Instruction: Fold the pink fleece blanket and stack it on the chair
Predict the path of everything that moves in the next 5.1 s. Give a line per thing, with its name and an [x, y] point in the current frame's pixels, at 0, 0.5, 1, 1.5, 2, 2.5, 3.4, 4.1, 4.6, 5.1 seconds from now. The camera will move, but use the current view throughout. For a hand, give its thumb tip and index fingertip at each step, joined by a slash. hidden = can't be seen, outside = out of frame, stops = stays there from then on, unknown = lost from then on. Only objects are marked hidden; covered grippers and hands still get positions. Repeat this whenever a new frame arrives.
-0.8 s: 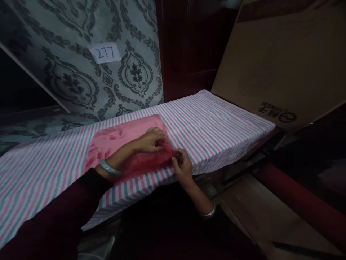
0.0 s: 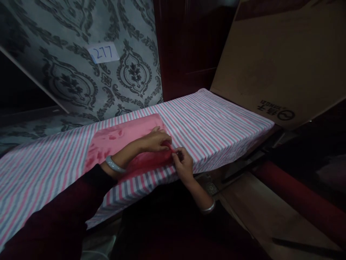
left hand: [167, 149]/[169, 147] [170, 148]/[164, 151] [170, 150]/[167, 150] [161, 139]/[160, 140] [165, 143]/[164, 143] [162, 148]/[163, 149] [161, 147]/[162, 149] [156, 136]/[164, 138] [152, 133]/[155, 137] [156, 134]/[162, 138]
right hand: [173, 153]/[173, 153] [171, 156]/[172, 155] [172, 155]/[169, 156] [173, 155]/[171, 153] [168, 155]/[168, 149] [168, 155]/[165, 154] [165, 153]/[164, 150] [163, 152]/[162, 152] [163, 153]/[161, 148] [166, 155]/[164, 156]

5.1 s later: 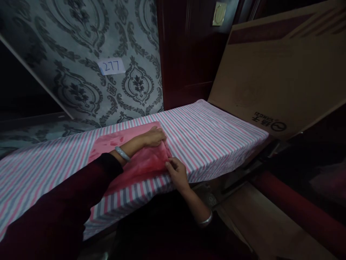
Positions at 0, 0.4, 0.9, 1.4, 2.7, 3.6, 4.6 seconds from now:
pink fleece blanket: [131, 155] [131, 156] [130, 156] [128, 157] [128, 158] [131, 153] [124, 159]
left hand: [157, 141]/[162, 145] [158, 144]/[164, 148] [159, 157]/[160, 155] [150, 152]/[151, 149] [145, 150]/[146, 147] [162, 144]/[169, 140] [155, 157]/[156, 144]
right hand: [166, 162]/[164, 163] [166, 163]/[163, 161] [167, 163]/[164, 158] [169, 159]/[166, 153] [161, 152]/[160, 149] [173, 152]/[169, 150] [149, 145]/[150, 132]

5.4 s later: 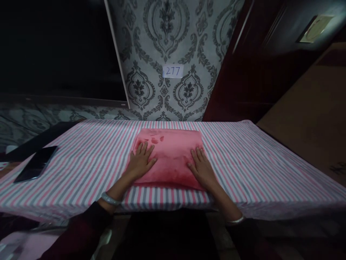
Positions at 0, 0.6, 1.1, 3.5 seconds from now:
left hand: [155, 158]/[153, 146] [160, 145]/[162, 137] [159, 145]/[161, 136] [133, 172]/[145, 160]
right hand: [187, 162]/[191, 151] [160, 166]/[157, 152] [173, 147]/[173, 137] [203, 163]/[204, 151]

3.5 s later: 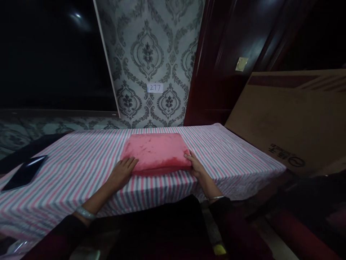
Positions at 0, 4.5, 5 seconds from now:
left hand: [126, 171]/[137, 161] outside outside

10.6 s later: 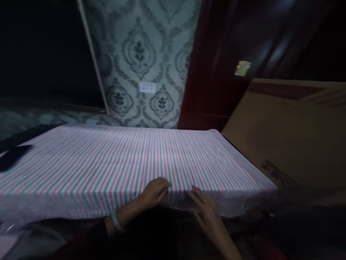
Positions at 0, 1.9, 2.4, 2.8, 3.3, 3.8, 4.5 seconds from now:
smartphone: [12, 157] outside [26, 160] [56, 154] [91, 146] [112, 139] [136, 131]
left hand: [166, 188]/[173, 187] [24, 171]/outside unknown

